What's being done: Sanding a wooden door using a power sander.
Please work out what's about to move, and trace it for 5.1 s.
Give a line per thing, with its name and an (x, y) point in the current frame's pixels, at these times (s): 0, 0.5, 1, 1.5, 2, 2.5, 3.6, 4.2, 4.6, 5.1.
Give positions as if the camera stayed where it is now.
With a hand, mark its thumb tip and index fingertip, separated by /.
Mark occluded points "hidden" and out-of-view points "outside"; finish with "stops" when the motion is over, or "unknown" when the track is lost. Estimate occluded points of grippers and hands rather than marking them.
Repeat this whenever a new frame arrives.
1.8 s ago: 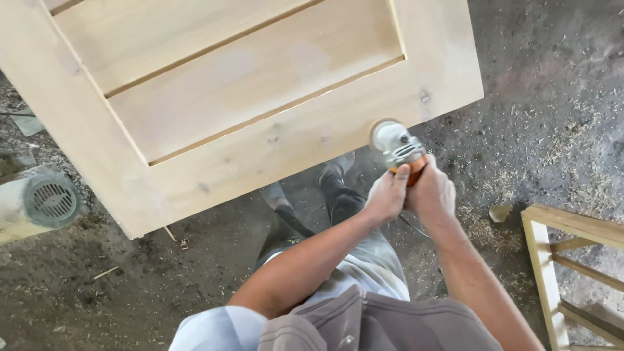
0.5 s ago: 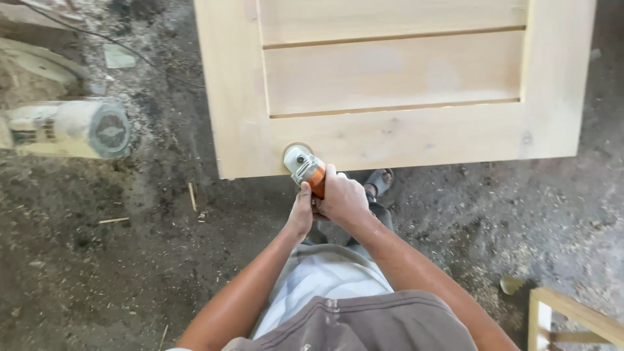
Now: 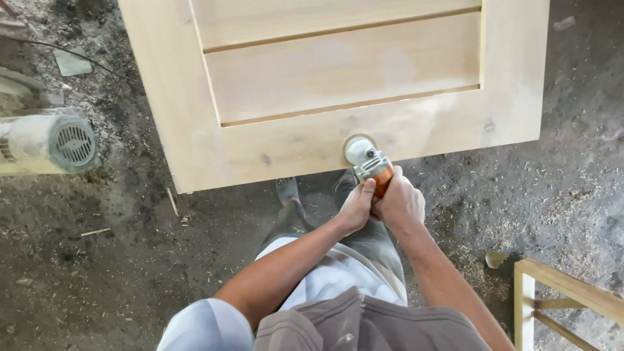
orange and silver power sander: (373, 169) (441, 156) (278, 173) (307, 175) (365, 170) (430, 161) (258, 186) (355, 180) (356, 153) (302, 158)
left hand: (368, 177)/(385, 181) (438, 161)/(429, 175) (286, 181)/(299, 178) (314, 183)/(326, 176) (377, 177)/(382, 173) (448, 170)/(446, 173) (262, 195)/(278, 184) (361, 190)/(374, 189) (361, 162)/(364, 171) (306, 168)/(319, 161)
right hand: (370, 187)/(389, 178) (423, 168)/(442, 168) (290, 191)/(303, 177) (323, 196)/(329, 176) (379, 188)/(387, 171) (438, 183)/(450, 168) (273, 201)/(280, 188) (356, 199)/(371, 188) (350, 175)/(371, 161) (314, 185)/(323, 163)

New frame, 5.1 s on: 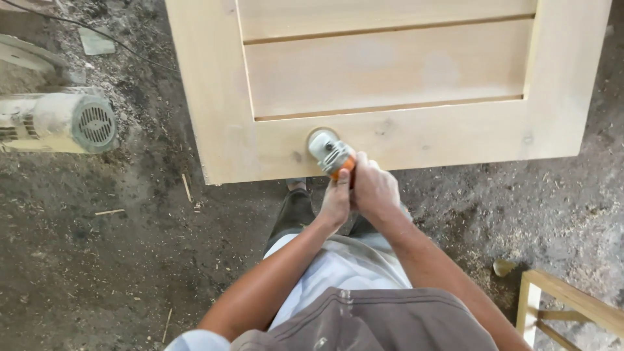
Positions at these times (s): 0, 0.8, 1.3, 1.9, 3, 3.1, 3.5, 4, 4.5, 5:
orange and silver power sander: (335, 159) (436, 147) (270, 151) (379, 140) (479, 162) (440, 157) (304, 169) (412, 178) (516, 149) (387, 101)
left hand: (340, 170)/(349, 162) (443, 155)/(435, 160) (275, 160)/(293, 153) (388, 150)/(394, 147) (384, 151)/(372, 114) (340, 153)/(319, 117) (231, 164)/(205, 140) (309, 148)/(274, 119) (371, 166)/(361, 125) (268, 136)/(228, 104)
right hand: (347, 188)/(358, 166) (420, 165)/(444, 160) (291, 171)/(299, 156) (389, 167)/(406, 148) (457, 183)/(487, 174) (422, 182)/(451, 171) (313, 197)/(327, 174) (405, 200)/(425, 184) (493, 170)/(518, 159) (369, 126)/(377, 118)

